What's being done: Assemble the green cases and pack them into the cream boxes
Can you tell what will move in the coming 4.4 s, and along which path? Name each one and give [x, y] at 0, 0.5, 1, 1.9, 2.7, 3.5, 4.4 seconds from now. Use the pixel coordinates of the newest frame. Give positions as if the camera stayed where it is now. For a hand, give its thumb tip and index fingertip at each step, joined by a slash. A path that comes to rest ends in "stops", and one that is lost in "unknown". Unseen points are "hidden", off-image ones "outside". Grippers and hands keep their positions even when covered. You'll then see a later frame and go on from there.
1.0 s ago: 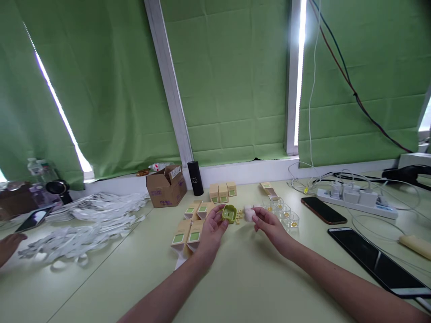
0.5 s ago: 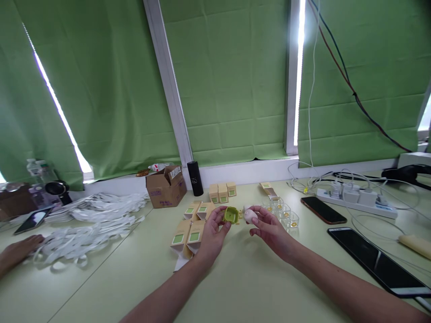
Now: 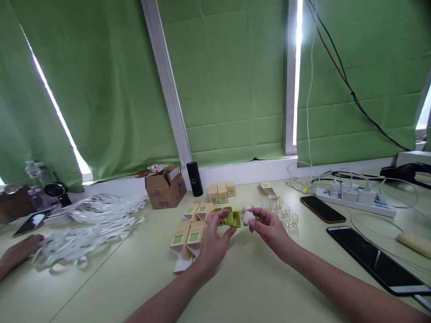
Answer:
green plastic case: [234, 219] [236, 224] stops
small white rounded insert: [249, 218] [245, 222] [245, 226] [244, 227] stops
left hand: [233, 227]/[229, 213] [237, 233]/[234, 216] [239, 237]/[238, 220] [241, 235]/[239, 217] [244, 227]/[244, 218] [245, 227]/[240, 217] [242, 226]/[244, 218]
right hand: [248, 221]/[248, 212] [245, 223]/[244, 218] [243, 225]/[241, 224] [242, 227]/[242, 225] [244, 234]/[235, 223] stops

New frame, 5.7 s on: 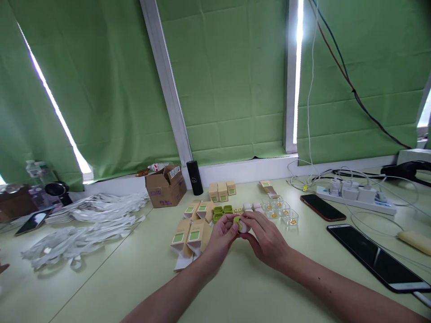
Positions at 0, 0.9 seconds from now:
green plastic case: [237, 222] [227, 213]
small white rounded insert: [244, 226] [253, 224]
left hand: [240, 224]/[240, 218] [231, 219]/[223, 207]
right hand: [244, 231]/[238, 221] [260, 231]/[251, 220]

